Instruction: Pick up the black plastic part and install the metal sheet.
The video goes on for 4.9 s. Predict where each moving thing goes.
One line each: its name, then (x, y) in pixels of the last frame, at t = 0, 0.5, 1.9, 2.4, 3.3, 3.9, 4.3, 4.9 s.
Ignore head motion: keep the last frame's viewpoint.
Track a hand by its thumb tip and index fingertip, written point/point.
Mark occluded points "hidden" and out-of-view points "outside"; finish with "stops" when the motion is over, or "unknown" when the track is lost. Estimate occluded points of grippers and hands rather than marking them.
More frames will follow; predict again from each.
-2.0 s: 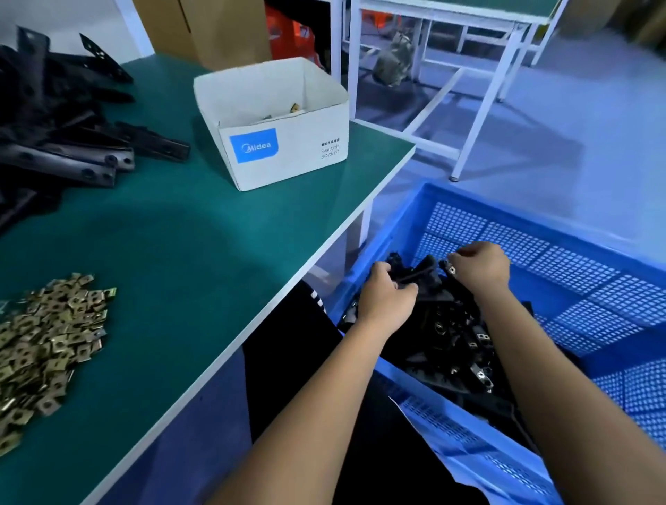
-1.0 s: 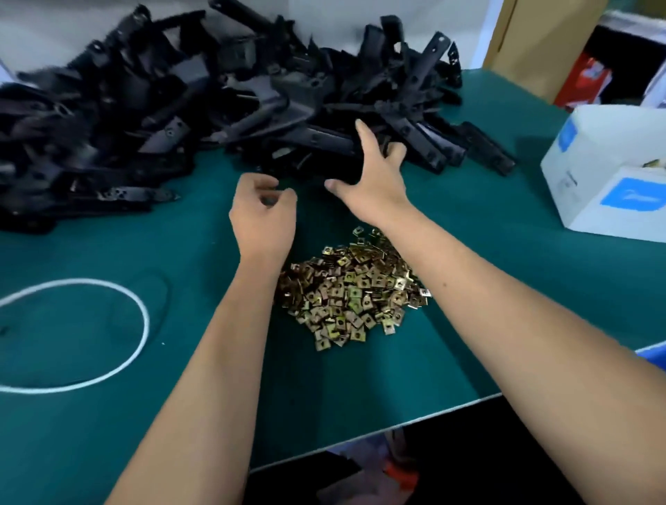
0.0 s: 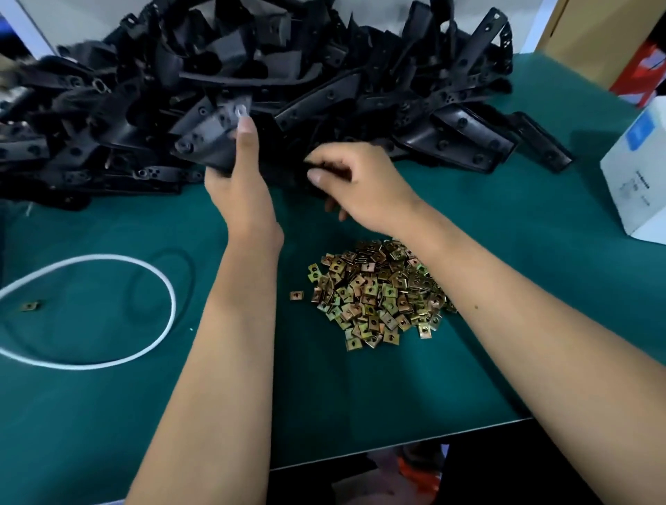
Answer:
black plastic part: (216, 137) (245, 111) (288, 159) (286, 156) (323, 178) (326, 182) stops
brass metal sheet clip: (297, 296) (297, 296) (297, 296) (319, 254) (358, 183) (361, 186) (359, 191) (358, 192)
left hand: (248, 128)/(242, 141) (193, 94)/(265, 119) (299, 153)/(280, 198) (303, 154)/(282, 177) (348, 196)/(298, 159) (353, 202)/(305, 163) (353, 205)/(304, 167) (357, 202)/(301, 172)
right hand: (314, 174)/(303, 166) (310, 282)/(316, 270) (344, 214)/(353, 218) (291, 277)/(298, 274) (362, 180)/(361, 174) (364, 178)/(360, 173) (363, 183)/(358, 177) (363, 185)/(360, 180)

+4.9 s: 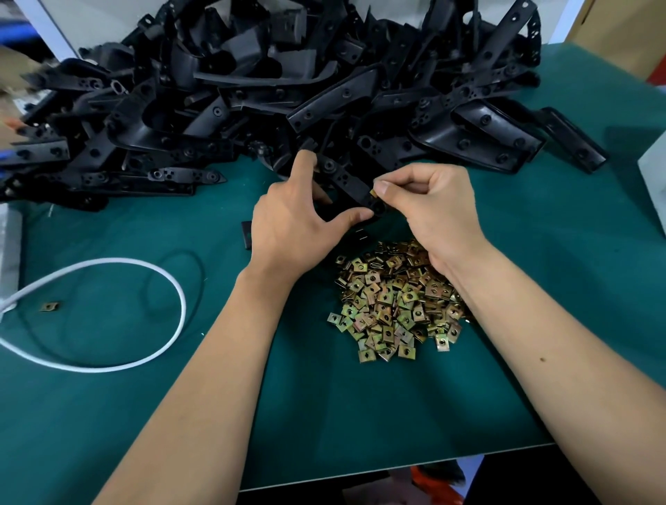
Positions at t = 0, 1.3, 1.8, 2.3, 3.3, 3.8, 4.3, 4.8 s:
black plastic part: (341, 186) (308, 165) (304, 164) (320, 183) (356, 209) (354, 208) (361, 204) (365, 195)
brass metal sheet clip: (374, 194) (330, 162) (330, 160) (336, 180) (371, 223) (380, 219) (389, 215) (392, 212)
brass metal sheet clip: hidden hidden hidden (373, 172) (367, 191) (357, 185) hidden hidden
left hand: (372, 205)/(315, 173) (335, 171)/(280, 178) (334, 169)/(280, 176) (303, 157)/(297, 185) (343, 172)/(334, 188) (344, 168)/(328, 175) (356, 168)/(337, 175) (404, 221)/(354, 162)
right hand: (378, 186)/(376, 181) (356, 218)/(360, 220) (336, 263)/(331, 258) (382, 174)/(369, 165) (371, 191)/(369, 185) (360, 191)/(362, 174) (368, 181)/(360, 187) (372, 175)/(365, 183)

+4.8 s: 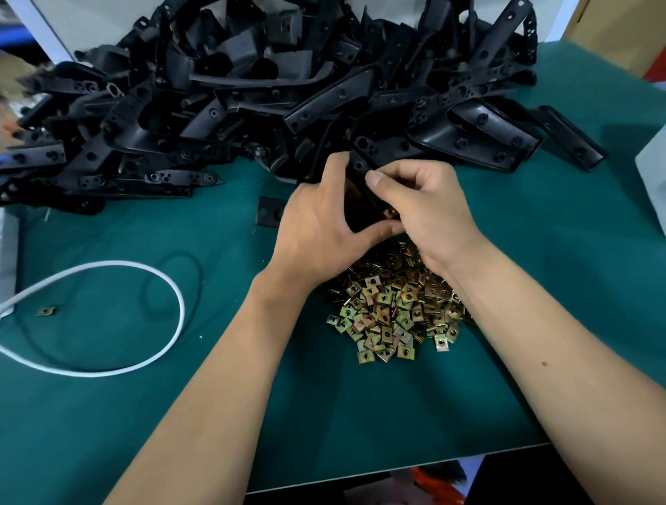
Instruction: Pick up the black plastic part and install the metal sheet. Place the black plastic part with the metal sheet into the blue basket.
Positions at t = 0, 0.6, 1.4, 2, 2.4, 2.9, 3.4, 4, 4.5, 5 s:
black plastic part: (362, 196) (348, 191) (359, 197) (357, 199) (351, 192) (411, 177) outside outside hidden hidden
brass metal sheet clip: (390, 212) (370, 210) (380, 218) (382, 221) (376, 205) hidden hidden hidden hidden hidden
brass metal sheet clip: hidden hidden (371, 185) (365, 193) (355, 184) (423, 164) hidden hidden hidden hidden
left hand: (402, 222)/(351, 163) (386, 217)/(333, 172) (392, 221)/(342, 145) (395, 226)/(342, 140) (391, 209)/(321, 145) (407, 201)/(387, 101) outside outside outside (279, 185)/(268, 173)
right hand: (369, 176)/(362, 184) (388, 171)/(380, 183) (373, 176)/(368, 185) (371, 178)/(360, 187) (385, 160)/(358, 183) (418, 183)/(415, 177) outside outside outside (333, 212)/(334, 177)

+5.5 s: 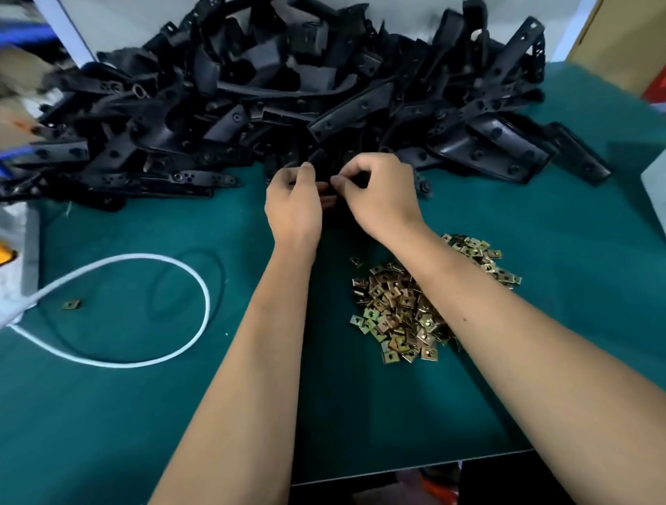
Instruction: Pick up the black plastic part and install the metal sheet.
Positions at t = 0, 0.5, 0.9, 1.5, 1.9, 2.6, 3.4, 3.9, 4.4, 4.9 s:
black plastic part: (321, 172) (304, 155) (265, 146) (327, 170) (323, 166) (353, 183) (366, 198) stops
brass metal sheet clip: (356, 261) (356, 261) (354, 260) hidden hidden (394, 189) (392, 196) (392, 197) (398, 202) (390, 200)
left hand: (308, 169)/(316, 178) (297, 149)/(318, 149) (289, 160)/(271, 154) (345, 158)/(318, 199) (346, 160)/(306, 182) (387, 209)/(331, 193) (397, 227)/(342, 205) (397, 229)/(344, 205) (401, 231)/(350, 203) (394, 223)/(347, 198)
right hand: (338, 176)/(337, 179) (338, 208)/(326, 156) (355, 263)/(352, 250) (346, 265)/(345, 258) (342, 262)/(338, 251) (387, 190)/(395, 182) (392, 186)/(393, 186) (391, 188)/(392, 188) (394, 195)/(396, 182) (389, 192)/(392, 187)

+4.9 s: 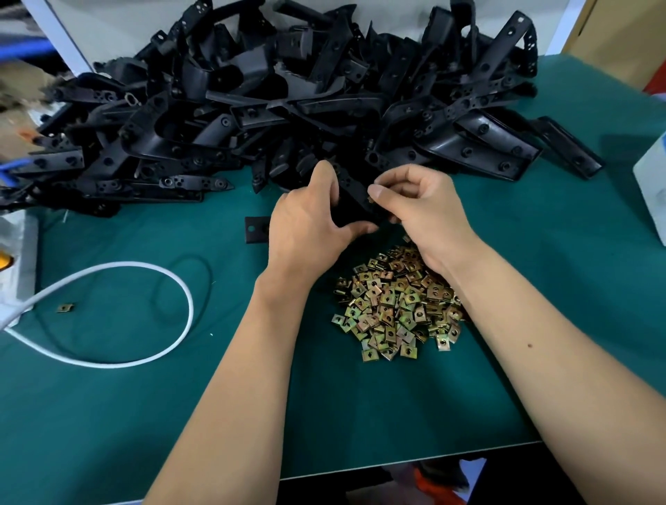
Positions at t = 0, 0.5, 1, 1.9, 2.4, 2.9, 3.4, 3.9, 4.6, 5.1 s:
black plastic part: (352, 198) (333, 192) (315, 184) (360, 196) (362, 199) (364, 200) (369, 202) (375, 207) (372, 198) (373, 197)
brass metal sheet clip: (371, 199) (351, 195) (361, 201) (381, 211) (385, 215) (386, 217) (388, 220) (392, 223) (390, 218) (397, 217)
left hand: (377, 222)/(329, 198) (361, 215)/(312, 195) (337, 177)/(301, 198) (391, 218)/(340, 208) (394, 222)/(344, 210) (394, 224)/(344, 212) (399, 227)/(348, 212) (403, 232)/(356, 211) (401, 229)/(356, 197) (393, 217)/(362, 156)
right hand: (372, 191)/(375, 187) (367, 189)/(352, 189) (372, 223)/(370, 216) (384, 185)/(375, 172) (380, 184)/(370, 180) (377, 185)/(374, 184) (381, 186)/(376, 187) (382, 190)/(382, 189) (383, 181)/(379, 193) (385, 178)/(380, 191)

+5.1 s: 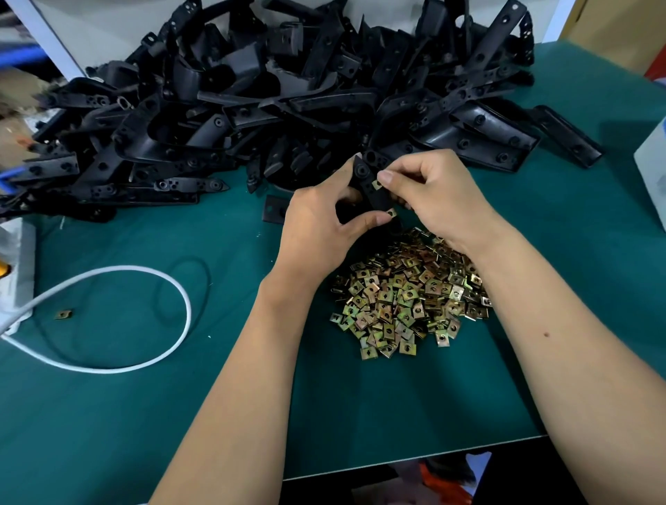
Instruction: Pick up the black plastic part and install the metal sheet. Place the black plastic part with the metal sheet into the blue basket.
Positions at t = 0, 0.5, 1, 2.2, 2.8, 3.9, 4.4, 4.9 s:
black plastic part: (367, 193) (364, 195) (359, 188) outside outside hidden hidden hidden
left hand: (388, 212)/(356, 152) (388, 210)/(350, 152) (386, 202)/(342, 151) outside outside (262, 184)/(259, 182) (290, 165)/(268, 157) (285, 164)/(270, 159)
right hand: (380, 173)/(375, 187) (375, 175)/(370, 188) (380, 174)/(394, 209) outside outside (320, 217)/(316, 186) (328, 159)/(322, 174) (352, 169)/(346, 181)

